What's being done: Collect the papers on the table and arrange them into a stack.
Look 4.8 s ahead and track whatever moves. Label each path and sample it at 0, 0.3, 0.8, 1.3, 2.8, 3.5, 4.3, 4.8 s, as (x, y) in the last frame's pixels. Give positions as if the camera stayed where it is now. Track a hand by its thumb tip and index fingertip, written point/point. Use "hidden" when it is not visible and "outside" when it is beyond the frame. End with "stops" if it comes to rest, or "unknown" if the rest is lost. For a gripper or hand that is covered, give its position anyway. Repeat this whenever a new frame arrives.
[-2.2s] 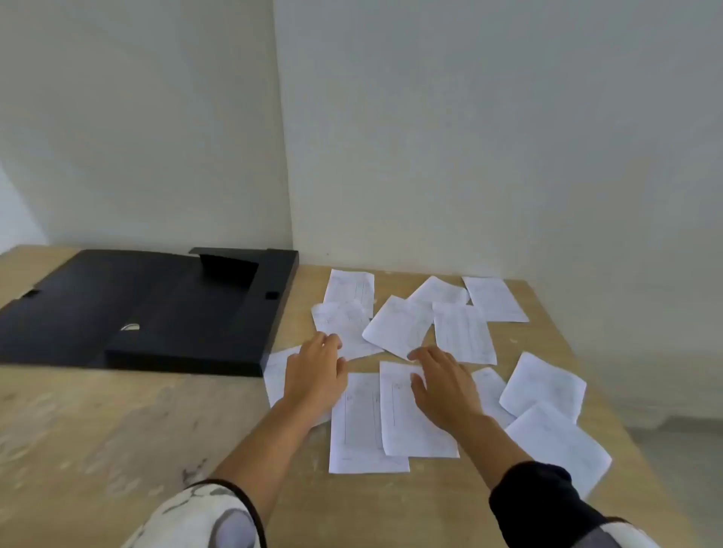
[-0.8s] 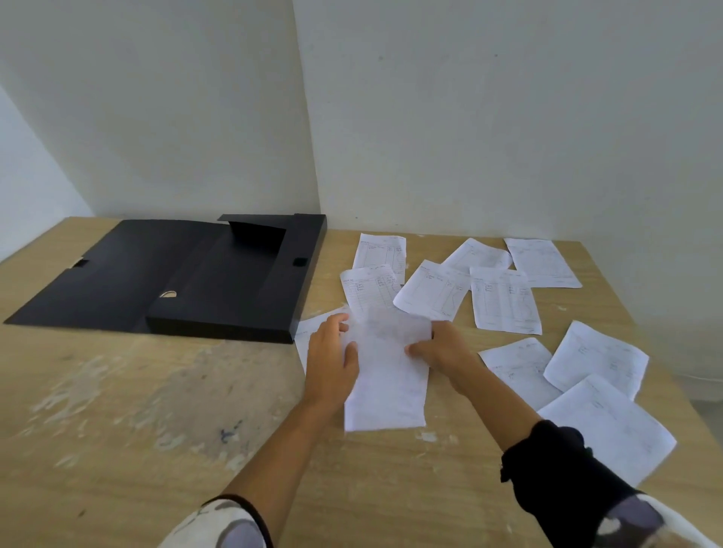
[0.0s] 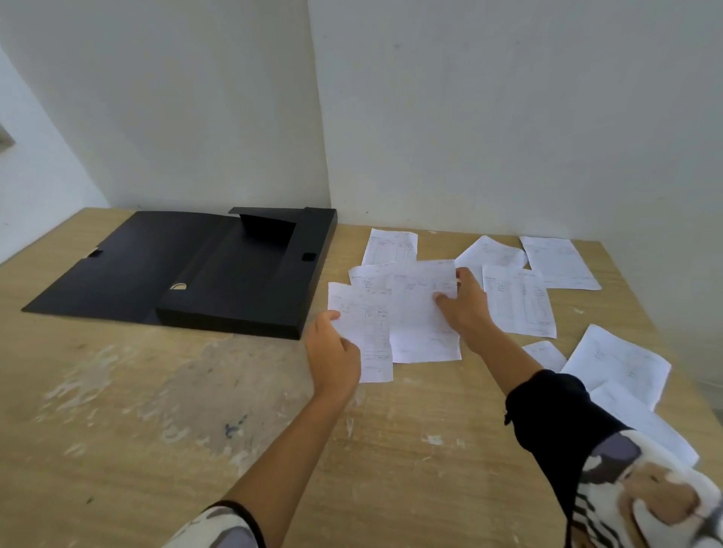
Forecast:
stack of white papers: (425, 313) (422, 294) (406, 293) (400, 291) (453, 285) (463, 297) (431, 293) (471, 312)
white paper sheet: (361, 331) (370, 300) (374, 275) hidden hidden hidden hidden hidden
white paper sheet: (519, 301) (519, 301) (519, 301) (519, 301) (494, 297) hidden hidden hidden
white paper sheet: (544, 357) (544, 357) (544, 357) (544, 357) (544, 357) (544, 357) (496, 316) hidden
white paper sheet: (618, 366) (618, 366) (618, 366) (618, 366) (618, 366) (618, 366) (538, 290) (524, 285)
white paper sheet: (644, 423) (644, 423) (644, 423) (644, 423) (644, 423) (644, 423) (542, 346) (528, 360)
left hand: (339, 338)/(336, 312) (354, 301)/(350, 285) (396, 289)/(373, 260) (382, 283)/(356, 248) (434, 271)/(427, 262) (450, 285)/(433, 271) (406, 283)/(402, 272) (451, 306)/(438, 296)
right hand: (438, 290)/(445, 275) (438, 277)/(447, 264) (420, 282)/(440, 263) (418, 283)/(434, 266) (489, 291)/(498, 279) (561, 358)/(551, 328) (497, 293)/(493, 280) (524, 309)/(526, 296)

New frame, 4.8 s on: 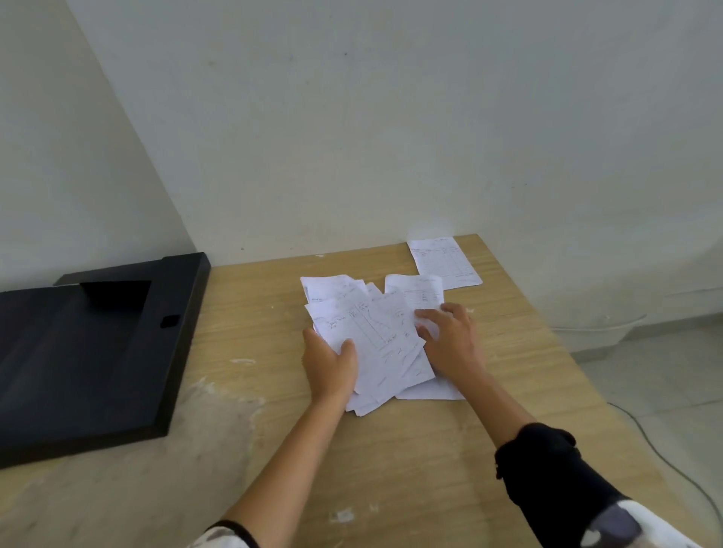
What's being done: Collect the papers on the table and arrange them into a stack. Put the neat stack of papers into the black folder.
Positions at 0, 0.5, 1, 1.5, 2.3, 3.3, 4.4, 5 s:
stack of white papers: (367, 342) (375, 343) (380, 344) (370, 346) (382, 349) (378, 345) (361, 292) (364, 307)
white paper sheet: (444, 262) (444, 262) (458, 270) (411, 311) (405, 306) hidden hidden hidden
left hand: (346, 341)/(331, 332) (360, 344)/(316, 320) (361, 346)/(320, 324) (352, 348)/(321, 324) (338, 330)/(316, 310) (350, 348)/(318, 310) (341, 307)/(329, 289) (345, 319)/(350, 290)
right hand: (418, 324)/(419, 308) (435, 297)/(441, 281) (456, 285)/(463, 298) (401, 342)/(410, 334) (416, 308)/(426, 288) (400, 334)/(405, 326) (388, 300)/(401, 269) (388, 316)/(396, 264)

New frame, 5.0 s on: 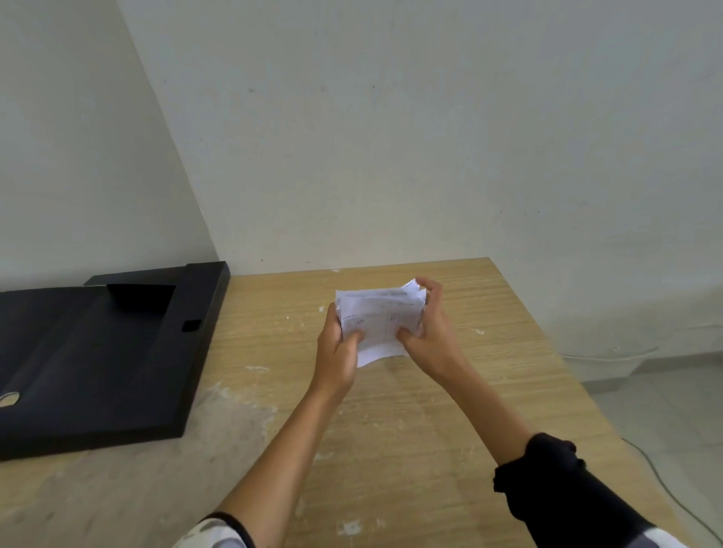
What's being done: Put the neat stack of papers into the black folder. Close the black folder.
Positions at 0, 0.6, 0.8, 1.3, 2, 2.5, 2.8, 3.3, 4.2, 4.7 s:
stack of white papers: (378, 322) (377, 320) (380, 319) (388, 315) (382, 306) (356, 307) (114, 340) outside (19, 334) outside
left hand: (360, 333)/(366, 305) (365, 324)/(370, 308) (361, 322)/(373, 302) (363, 321)/(369, 311) (359, 320)/(365, 315) (333, 314)/(341, 303) (182, 335)/(197, 320) (50, 352)/(54, 335) (145, 333)/(142, 338) outside
right hand: (402, 333)/(411, 283) (411, 313)/(396, 267) (412, 309)/(395, 273) (418, 297)/(415, 278) (403, 319)/(400, 306) (381, 312)/(380, 304) (248, 322)/(240, 312) (141, 341)/(154, 322) (168, 349)/(182, 317) (19, 423)/(22, 411)

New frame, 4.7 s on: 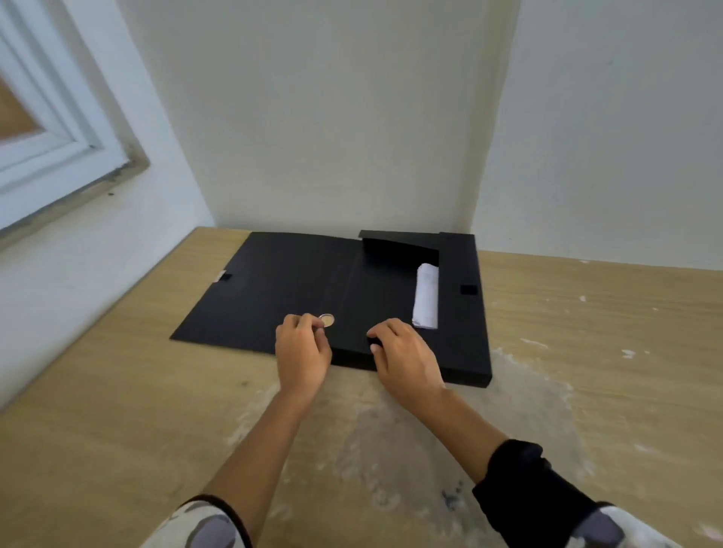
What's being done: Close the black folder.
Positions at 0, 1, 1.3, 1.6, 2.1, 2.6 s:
black box folder: (361, 299) (384, 301) (395, 294) (405, 288) (410, 302) (408, 300)
left hand: (317, 329)/(321, 324) (324, 337)/(316, 326) (328, 341)/(329, 327) (325, 350)/(341, 326) (369, 329)/(375, 312) (386, 319)/(389, 299)
right hand: (376, 340)/(370, 331) (381, 328)/(376, 314) (446, 256)/(434, 248) (475, 262)/(475, 258) (454, 308)/(466, 287) (465, 303)/(471, 282)

